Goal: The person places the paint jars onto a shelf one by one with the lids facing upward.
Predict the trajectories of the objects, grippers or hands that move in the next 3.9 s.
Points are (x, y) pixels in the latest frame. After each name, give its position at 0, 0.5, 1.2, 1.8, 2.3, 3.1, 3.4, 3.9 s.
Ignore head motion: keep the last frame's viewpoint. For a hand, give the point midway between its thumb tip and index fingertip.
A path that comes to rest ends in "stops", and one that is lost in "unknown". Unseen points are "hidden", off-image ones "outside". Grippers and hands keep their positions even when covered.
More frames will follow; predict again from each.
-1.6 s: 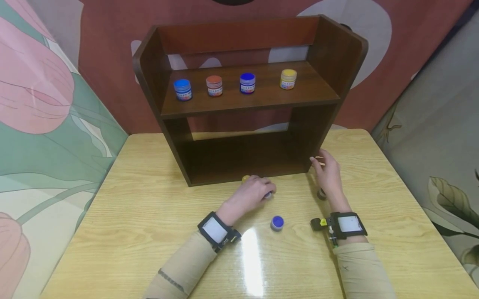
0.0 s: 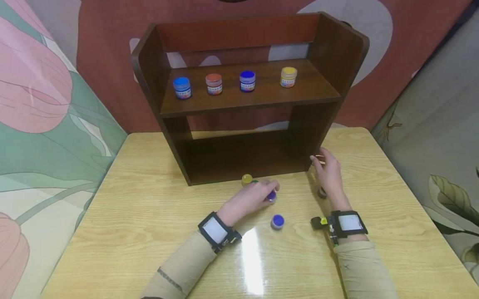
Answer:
purple paint jar: (271, 197) (273, 189) (263, 165) (255, 155) (259, 151) (281, 122) (294, 111) (307, 101)
left hand: (278, 196) (280, 191) (268, 166) (260, 156) (264, 153) (285, 127) (297, 116) (309, 106)

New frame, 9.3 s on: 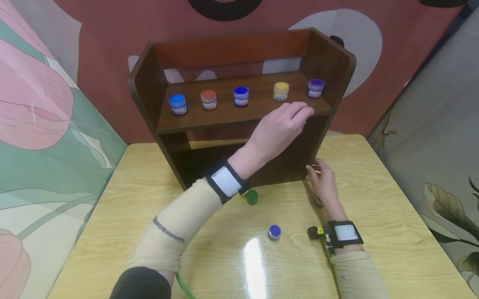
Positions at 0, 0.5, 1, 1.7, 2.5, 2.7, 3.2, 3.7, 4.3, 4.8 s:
left hand: (311, 116) (280, 150) (261, 187) (255, 197) (262, 202) stops

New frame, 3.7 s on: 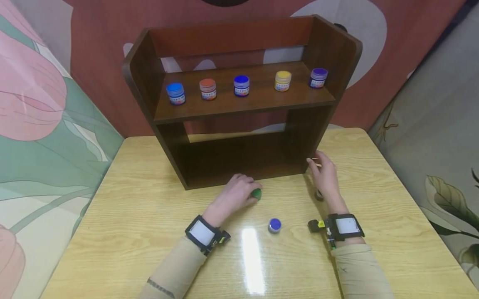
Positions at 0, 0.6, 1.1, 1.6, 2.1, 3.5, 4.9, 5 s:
green paint jar: (255, 194) (257, 195) (259, 193) (260, 190) (247, 175) (209, 160) hidden hidden
left hand: (262, 195) (264, 194) (264, 196) (266, 194) (253, 177) (213, 160) (204, 163) (204, 162)

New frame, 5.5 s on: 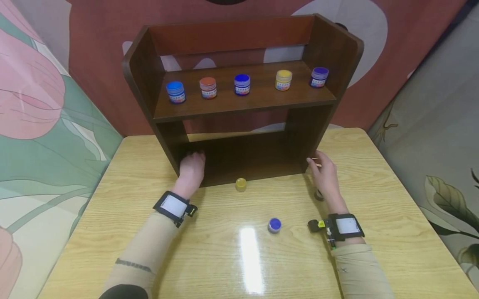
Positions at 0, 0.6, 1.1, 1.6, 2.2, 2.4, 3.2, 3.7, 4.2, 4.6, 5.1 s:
left hand: (200, 161) (200, 161) (200, 160) (228, 167) (246, 187) stops

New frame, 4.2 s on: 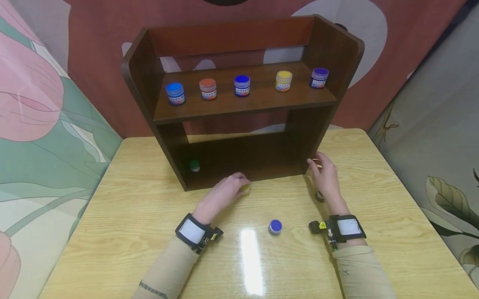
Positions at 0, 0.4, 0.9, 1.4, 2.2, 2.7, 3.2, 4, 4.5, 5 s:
ochre yellow paint jar: (245, 189) (245, 189) (246, 187) (246, 185) (246, 189) (246, 189) (245, 186) (228, 167) (219, 163) (218, 162)
left hand: (250, 189) (250, 189) (249, 188) (251, 185) (253, 188) (249, 191) (250, 189) (232, 169) (224, 164) (223, 163)

